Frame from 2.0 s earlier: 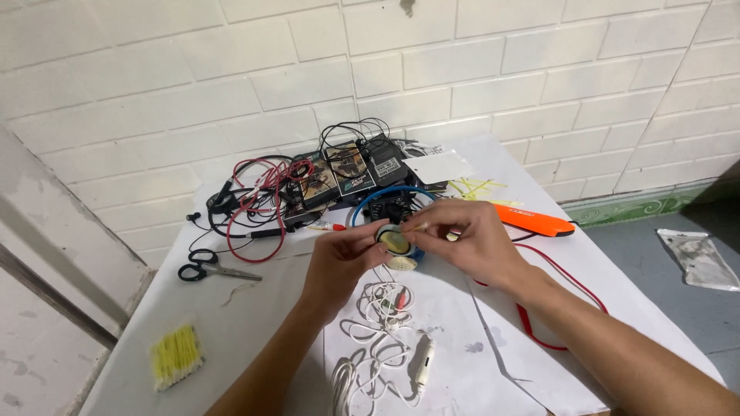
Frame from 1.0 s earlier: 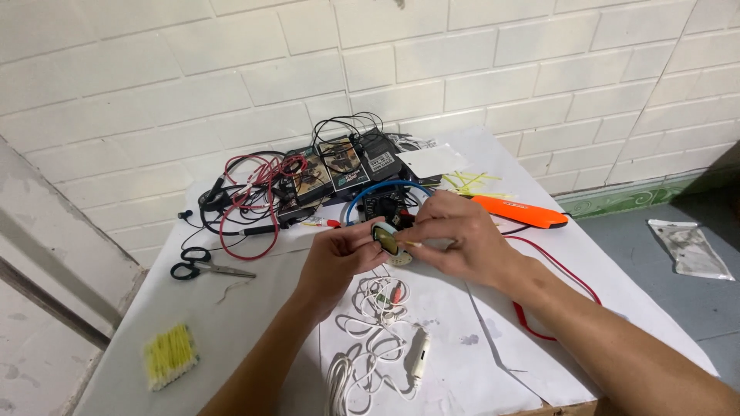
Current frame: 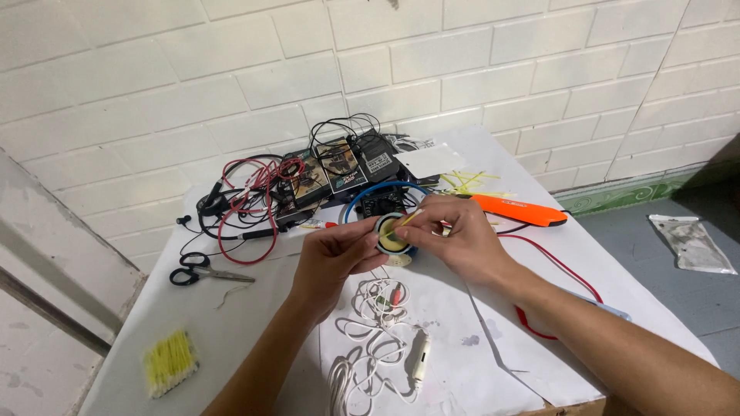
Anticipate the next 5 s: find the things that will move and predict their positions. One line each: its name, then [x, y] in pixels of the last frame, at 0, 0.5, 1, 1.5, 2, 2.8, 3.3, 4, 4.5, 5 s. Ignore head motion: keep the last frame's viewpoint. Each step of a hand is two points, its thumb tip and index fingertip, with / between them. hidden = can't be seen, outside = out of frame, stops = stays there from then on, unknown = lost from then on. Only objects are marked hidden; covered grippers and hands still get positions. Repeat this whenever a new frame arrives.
light blue ear pad with yellow foam: [392, 233] [399, 233] [386, 218] [390, 222] [390, 227] [390, 228] [392, 233] [393, 234] [393, 234] [391, 226]
yellow cotton swab: [406, 221] [404, 221] [415, 206] [413, 204] [408, 215] [403, 236] [406, 220] [408, 222] [415, 213] [412, 219]
left hand: [372, 241]/[377, 220] [381, 244]/[381, 219] [370, 233]/[366, 210] [374, 236]/[372, 214] [369, 236]/[370, 216] [371, 232]/[371, 216] [373, 236]/[372, 218] [374, 236]/[373, 218] [391, 254]/[386, 223] [385, 237]/[383, 227]
right hand: [402, 236]/[400, 235] [406, 228]/[405, 232] [409, 216]/[411, 220] [406, 218]/[401, 219] [403, 227]/[399, 233] [403, 238]/[408, 247] [403, 234]/[403, 241] [404, 236]/[407, 245] [417, 222]/[410, 224] [412, 238]/[400, 232]

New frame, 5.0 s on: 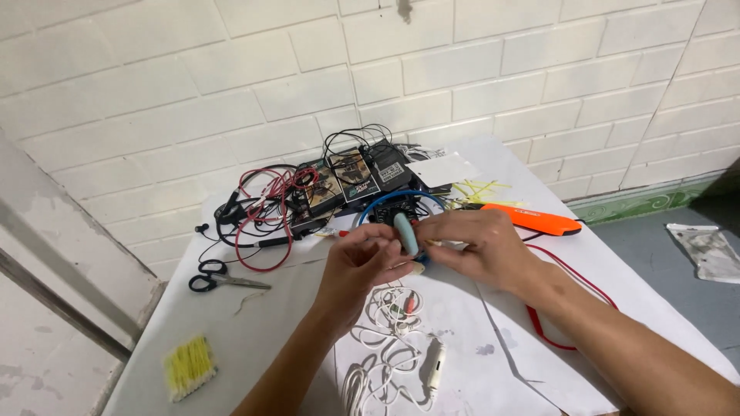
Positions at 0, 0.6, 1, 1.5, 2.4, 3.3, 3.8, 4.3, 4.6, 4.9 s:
light blue ear pad with yellow foam: [406, 235] [398, 251] [396, 240] [396, 235] [393, 241] [387, 243] [384, 245] [392, 246] [380, 234] [368, 222]
yellow cotton swab: [428, 228] [424, 235] [422, 240] [422, 239] [425, 240] [421, 242] [420, 247] [416, 248] [440, 267] [471, 292]
left hand: [400, 245]/[398, 236] [400, 248]/[403, 231] [382, 242]/[399, 215] [373, 235]/[394, 215] [373, 238]/[390, 212] [366, 235]/[388, 211] [367, 235]/[385, 213] [373, 242]/[388, 218] [359, 229]/[380, 208] [350, 218]/[361, 200]
right hand: [426, 247]/[415, 241] [421, 260]/[415, 263] [420, 242]/[422, 239] [421, 240]/[418, 239] [422, 240]/[417, 236] [420, 247]/[414, 242] [415, 248]/[411, 246] [415, 253]/[410, 251] [462, 245]/[473, 253] [428, 254]/[429, 244]

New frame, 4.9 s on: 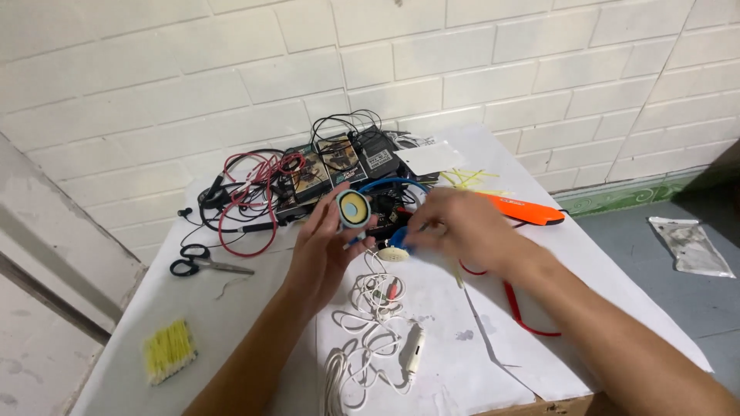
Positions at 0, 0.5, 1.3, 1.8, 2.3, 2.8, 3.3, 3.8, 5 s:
light blue ear pad with yellow foam: [353, 209] [342, 206] [374, 228] [381, 231] [384, 234] [380, 233] [384, 227] [383, 227] [382, 217]
blue headphones with white cable: [391, 220] [390, 224] [391, 213] [393, 218] [397, 227] [398, 227] [396, 231] stops
left hand: [334, 204]/[346, 187] [318, 201]/[332, 182] [362, 225]/[367, 208] [372, 229]/[375, 211] [374, 233]/[381, 216] [384, 249]/[384, 214] [380, 244]/[381, 209] [369, 236]/[371, 206] [366, 232]/[367, 200]
right hand: [412, 240]/[414, 231] [407, 256]/[405, 249] [396, 233]/[394, 226] [395, 236]/[394, 221] [399, 232]/[401, 227] [398, 236]/[405, 234] [395, 222]/[392, 215] [400, 249]/[384, 206] [401, 226]/[397, 212]

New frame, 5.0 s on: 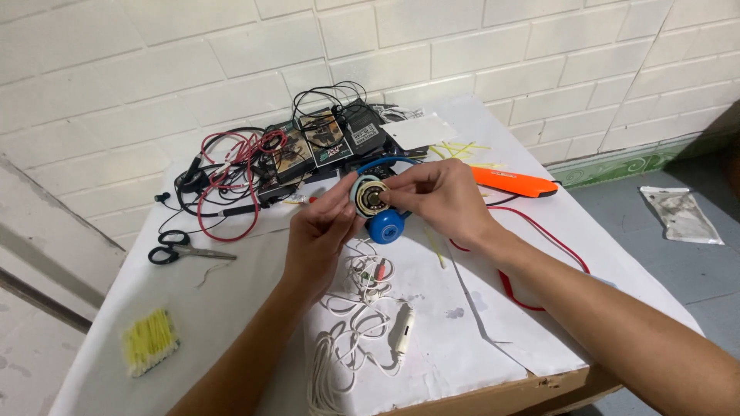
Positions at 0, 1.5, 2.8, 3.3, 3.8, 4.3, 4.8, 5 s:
light blue ear pad with yellow foam: [367, 194] [368, 197] [369, 204] [372, 214] [373, 212] [375, 213] [372, 196] [368, 194]
blue headphones with white cable: [379, 211] [375, 217] [377, 226] [376, 235] [379, 236] [380, 233] [385, 228] [384, 226]
left hand: [351, 210]/[351, 176] [361, 210]/[360, 180] [363, 218]/[356, 205] [363, 226]/[339, 187] [360, 224]/[323, 212] [371, 231]/[338, 210] [366, 215]/[368, 209] [381, 221]/[373, 209]
right hand: [387, 203]/[382, 188] [380, 203]/[375, 183] [376, 219]/[370, 200] [394, 218]/[382, 211] [395, 209]/[380, 212] [401, 221]/[395, 219] [383, 214]/[383, 204] [381, 209]/[381, 201]

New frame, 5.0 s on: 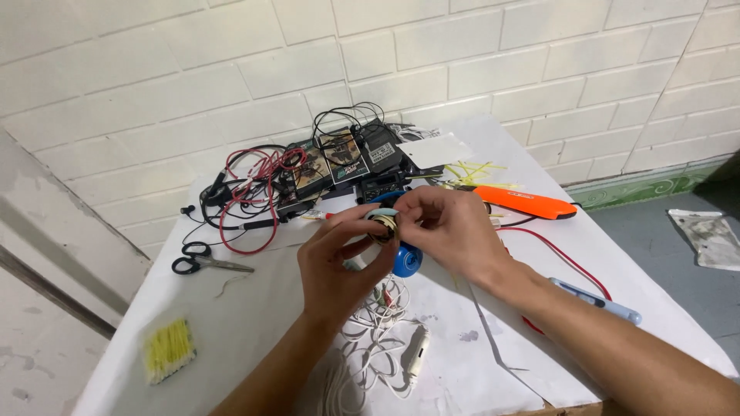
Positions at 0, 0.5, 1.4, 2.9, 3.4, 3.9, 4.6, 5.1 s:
light blue ear pad with yellow foam: [383, 215] [380, 220] [386, 232] [372, 227] [363, 222] [370, 224] [365, 215] [357, 211]
blue headphones with white cable: [398, 246] [394, 246] [399, 253] [385, 259] [380, 248] [385, 246] [361, 253] [365, 254]
left hand: [395, 242]/[388, 230] [395, 237]/[377, 234] [404, 254]/[375, 245] [378, 229]/[375, 213] [363, 226]/[355, 203] [368, 222]/[365, 212] [357, 221]/[353, 200] [349, 221]/[345, 204]
right hand: [395, 230]/[396, 221] [401, 227]/[384, 225] [403, 228]/[401, 229] [400, 237]/[394, 230] [390, 233]/[386, 231] [394, 271]/[401, 228] [412, 230]/[387, 209] [406, 229]/[380, 200]

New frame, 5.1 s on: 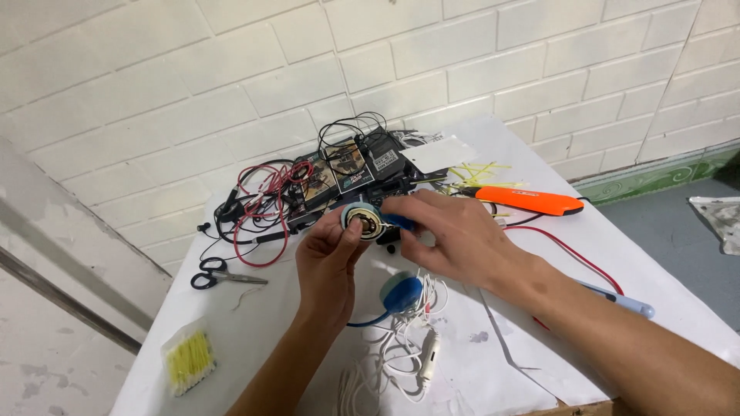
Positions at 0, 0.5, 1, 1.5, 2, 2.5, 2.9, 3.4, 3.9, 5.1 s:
light blue ear pad with yellow foam: [361, 217] [375, 230] [383, 235] [390, 246] [387, 253] [393, 240] [391, 236] [399, 250] [400, 251] [391, 237]
blue headphones with white cable: [370, 259] [395, 252] [400, 255] [408, 263] [408, 274] [408, 267] [407, 262] [412, 273] [409, 271] [398, 270]
left hand: [353, 227]/[349, 212] [375, 241]/[350, 208] [382, 246]/[345, 236] [381, 261]/[354, 234] [377, 270]/[350, 246] [388, 257]/[384, 231] [388, 254]/[385, 231] [400, 266]/[397, 244] [398, 263]/[399, 242] [391, 246]/[384, 221]
right hand: [407, 232]/[380, 206] [401, 230]/[402, 227] [407, 239]/[403, 235] [422, 253]/[408, 249] [425, 264]/[415, 256] [422, 250]/[414, 238] [416, 245]/[408, 234] [419, 249]/[419, 248] [421, 249]/[422, 247] [408, 246]/[417, 242]

